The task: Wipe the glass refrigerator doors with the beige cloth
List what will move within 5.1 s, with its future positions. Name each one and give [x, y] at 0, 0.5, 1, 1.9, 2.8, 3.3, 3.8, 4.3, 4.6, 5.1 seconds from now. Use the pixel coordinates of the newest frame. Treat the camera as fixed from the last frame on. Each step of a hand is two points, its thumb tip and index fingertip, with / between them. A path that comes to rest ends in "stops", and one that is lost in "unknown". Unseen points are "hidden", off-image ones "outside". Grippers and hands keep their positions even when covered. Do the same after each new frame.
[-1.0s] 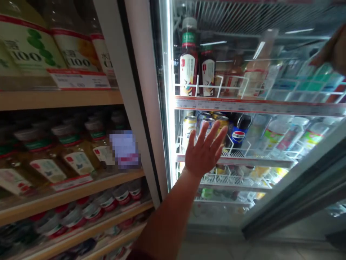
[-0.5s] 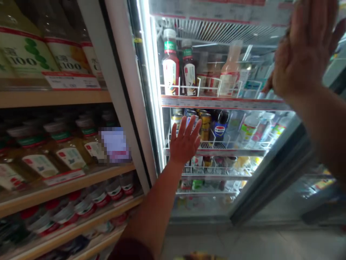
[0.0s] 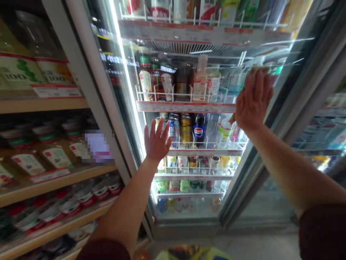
beige cloth: [255, 81] [245, 100] [212, 143] [176, 140] [146, 133] [161, 125] [186, 115] [213, 109] [240, 141] [253, 140]
left hand: [171, 137]/[169, 123] [178, 138]/[170, 124] [225, 156]/[218, 141] [190, 151]/[188, 140] [163, 140]/[150, 130] [177, 140]/[173, 127] [197, 134]/[198, 120] [219, 128]/[226, 113] [234, 146]/[247, 138] [250, 146]/[262, 139]
right hand: [230, 107]/[238, 87] [230, 122]/[235, 104] [232, 150]/[240, 134] [264, 147]/[282, 137] [257, 156]/[274, 148] [256, 158]/[271, 151] [257, 160]/[270, 152] [256, 162]/[269, 154] [255, 162]/[268, 154] [254, 165]/[267, 156]

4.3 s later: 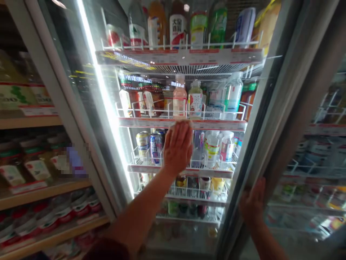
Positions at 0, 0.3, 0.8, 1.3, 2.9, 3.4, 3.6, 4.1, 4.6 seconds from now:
beige cloth: [183, 128] [220, 164] [236, 163] [221, 149] [82, 127] [89, 121] [130, 146] [157, 144] [201, 151]
left hand: [192, 149]/[194, 134] [214, 170]/[226, 162] [233, 171]/[247, 164] [216, 158]/[228, 147] [107, 145]/[94, 131] [119, 140]/[104, 124] [145, 157]/[137, 144] [164, 156]/[160, 142] [197, 161]/[205, 150]

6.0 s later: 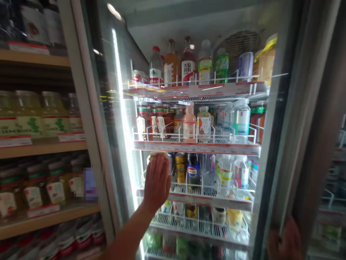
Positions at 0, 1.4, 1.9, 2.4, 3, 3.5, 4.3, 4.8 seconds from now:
beige cloth: [159, 157] [118, 166] [115, 159] [129, 152] [189, 158] [212, 159] [220, 151] [220, 178]
left hand: [166, 168]/[165, 154] [135, 181]/[126, 170] [138, 172]/[127, 161] [150, 167]/[140, 154] [189, 173]/[196, 160] [209, 176]/[221, 165] [236, 185]/[229, 154] [175, 205]/[173, 188]

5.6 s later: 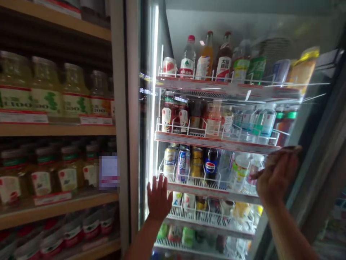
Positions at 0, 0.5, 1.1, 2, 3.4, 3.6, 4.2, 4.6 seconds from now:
beige cloth: [280, 156] [242, 167] [209, 173] [220, 194] [231, 161] [257, 158] [247, 169] [203, 176]
left hand: [170, 189]/[166, 179] [170, 190]/[165, 180] [171, 189]/[166, 179] [180, 179]/[178, 167] [198, 153]/[201, 138] [198, 153]/[201, 137] [193, 153]/[195, 138] [176, 153]/[175, 137]
right hand: [266, 170]/[285, 157] [241, 177]/[249, 162] [215, 184]/[211, 171] [230, 201]/[222, 190] [241, 175]/[240, 163] [253, 172]/[261, 159] [259, 178]/[258, 166] [220, 184]/[212, 175]

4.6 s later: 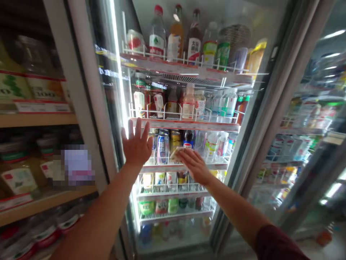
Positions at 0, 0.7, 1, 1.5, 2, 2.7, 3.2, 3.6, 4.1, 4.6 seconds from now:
beige cloth: [178, 154] [199, 123] [169, 152] [174, 154] [188, 153] [235, 149] [225, 152] [218, 139] [202, 144] [182, 152]
left hand: [152, 137]/[148, 122] [152, 138]/[149, 124] [151, 139]/[149, 124] [152, 139]/[149, 123] [151, 141]/[147, 126] [153, 149]/[149, 135] [152, 149]/[149, 136] stops
right hand: [192, 159]/[185, 152] [199, 137]/[199, 124] [179, 159]/[170, 152] [183, 162]/[174, 155] [198, 161]/[191, 154] [231, 159]/[236, 149] [225, 161]/[228, 152] [217, 152]/[219, 141] [204, 157]/[204, 146] [194, 161]/[188, 152]

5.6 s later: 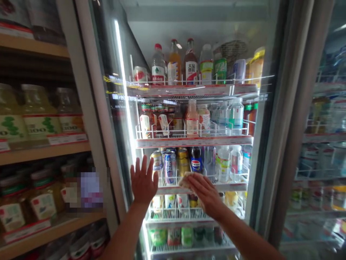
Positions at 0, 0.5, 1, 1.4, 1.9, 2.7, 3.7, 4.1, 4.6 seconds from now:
beige cloth: [187, 181] [180, 166] [183, 145] [185, 169] [234, 141] [157, 155] [178, 191] [232, 174] [255, 179]
right hand: [202, 186]/[190, 179] [193, 173]/[183, 163] [194, 159]/[187, 146] [200, 176]/[189, 167] [237, 154]/[239, 141] [173, 162]/[159, 152] [193, 198]/[180, 191] [230, 187]/[233, 174] [250, 189]/[255, 176]

